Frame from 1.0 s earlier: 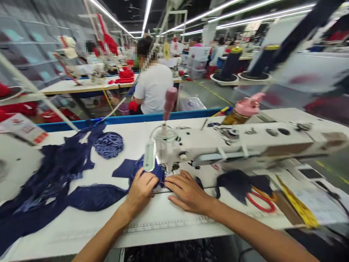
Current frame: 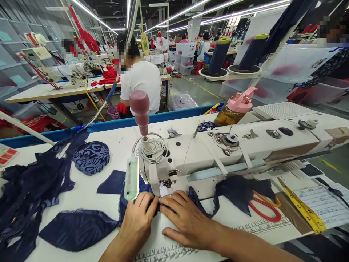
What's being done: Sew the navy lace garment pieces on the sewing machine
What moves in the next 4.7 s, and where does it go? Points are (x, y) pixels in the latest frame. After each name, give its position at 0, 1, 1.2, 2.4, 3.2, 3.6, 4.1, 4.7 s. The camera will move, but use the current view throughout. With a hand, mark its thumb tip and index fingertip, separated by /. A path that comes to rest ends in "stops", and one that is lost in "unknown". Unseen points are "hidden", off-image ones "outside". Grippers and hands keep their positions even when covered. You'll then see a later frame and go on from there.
navy lace bra garment: (127, 198) (126, 193) (147, 191) (140, 188) (140, 195) (142, 189) (140, 189) (140, 191)
left hand: (148, 207)/(158, 196) (143, 199)/(156, 190) (146, 198)/(157, 191) (150, 198)/(158, 195) (146, 210)/(151, 207) (150, 205)/(157, 197) (151, 207)/(159, 198) (145, 200)/(157, 197)
right hand: (162, 231)/(159, 208) (188, 255)/(174, 257) (170, 202)/(161, 204) (172, 210)/(158, 205) (162, 213)/(158, 205) (163, 214)/(158, 207) (164, 213)/(159, 207) (164, 211)/(158, 203)

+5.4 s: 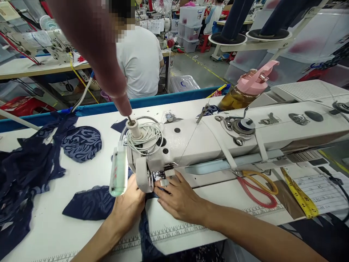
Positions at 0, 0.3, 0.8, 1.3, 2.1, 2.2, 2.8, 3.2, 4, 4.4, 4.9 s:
navy lace bra garment: (117, 199) (114, 200) (110, 201) (105, 197) (132, 180) (131, 179) (116, 197) (113, 189) (113, 193) (125, 189) (115, 200)
left hand: (140, 185)/(151, 183) (140, 187)/(153, 183) (141, 191)/(146, 178) (144, 183)/(147, 183) (144, 192)/(156, 185) (145, 190)/(156, 184) (145, 188)/(153, 186) (143, 182)/(152, 179) (147, 184)/(145, 180) (149, 186)/(142, 187) (147, 180)/(150, 178)
right hand: (159, 199)/(154, 190) (159, 199)/(156, 193) (158, 201)/(153, 186) (155, 209)/(150, 191) (159, 208)/(154, 198) (158, 207)/(154, 196) (157, 208)/(155, 195) (155, 204)/(154, 189) (156, 177)/(157, 177) stops

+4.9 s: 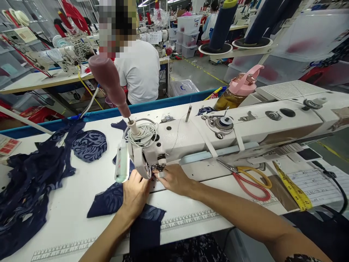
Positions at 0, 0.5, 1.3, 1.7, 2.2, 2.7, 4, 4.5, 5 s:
navy lace bra garment: (120, 193) (117, 190) (118, 189) (117, 187) (117, 186) (118, 184) (118, 185) (119, 183) (119, 180)
left hand: (148, 176)/(150, 174) (143, 178)/(152, 176) (145, 178)/(150, 179) (144, 175)/(148, 176) (146, 172)/(149, 174) (146, 173)/(151, 172) (147, 171)/(148, 171) (145, 176)/(153, 171) (142, 181)/(151, 174)
right hand: (158, 173)/(157, 173) (156, 185)/(155, 180) (158, 186)/(156, 181) (158, 184)/(155, 180) (160, 182)/(155, 178) (161, 184)/(157, 181) (160, 182)/(159, 182) (160, 178)/(163, 183) (161, 180)/(167, 186)

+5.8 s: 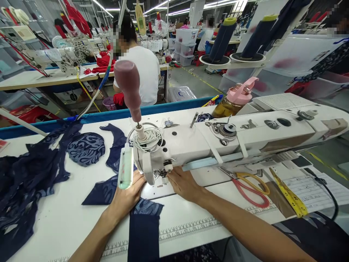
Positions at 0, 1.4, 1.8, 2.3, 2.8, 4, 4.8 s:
navy lace bra garment: (116, 183) (106, 195) (98, 196) (104, 209) (110, 205) (109, 216) (113, 213)
left hand: (138, 181)/(150, 176) (114, 207)/(114, 210) (109, 206)/(108, 212) (111, 228)/(105, 225) (114, 220)/(111, 214) (115, 228)/(124, 227) (112, 223)/(120, 220)
right hand: (169, 174)/(163, 174) (130, 209)/(133, 205) (130, 218)/(131, 201) (135, 203)/(139, 212) (134, 204)/(137, 213) (135, 219)/(125, 221) (131, 218)/(129, 211)

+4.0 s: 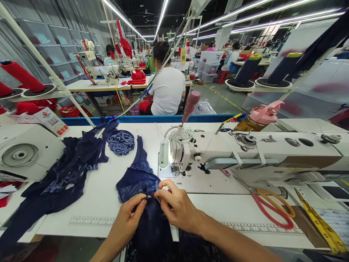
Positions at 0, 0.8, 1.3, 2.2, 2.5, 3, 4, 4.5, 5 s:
navy lace bra garment: (143, 191) (146, 190) (145, 186) (143, 187) (144, 182) (143, 180) (121, 174) (105, 207) (128, 171)
left hand: (149, 199)/(153, 203) (145, 196)/(151, 196) (147, 194)/(151, 196) (147, 194)/(150, 196) (147, 194)/(151, 190) (147, 191)/(148, 193) (139, 198)/(139, 195) (104, 176)/(109, 175) (157, 193)/(162, 193)
right hand: (163, 199)/(155, 198) (160, 197)/(158, 191) (157, 195)/(155, 197) (155, 195)/(151, 199) (157, 195)/(150, 198) (156, 192)/(153, 193) unknown

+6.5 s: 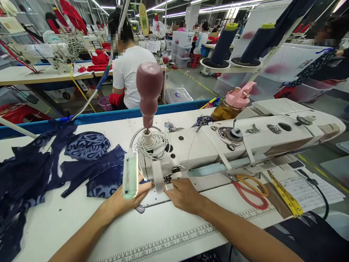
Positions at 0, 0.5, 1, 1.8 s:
right hand: (167, 186)/(170, 193) (167, 186)/(170, 193) (162, 183)/(163, 185) (159, 193)/(154, 187)

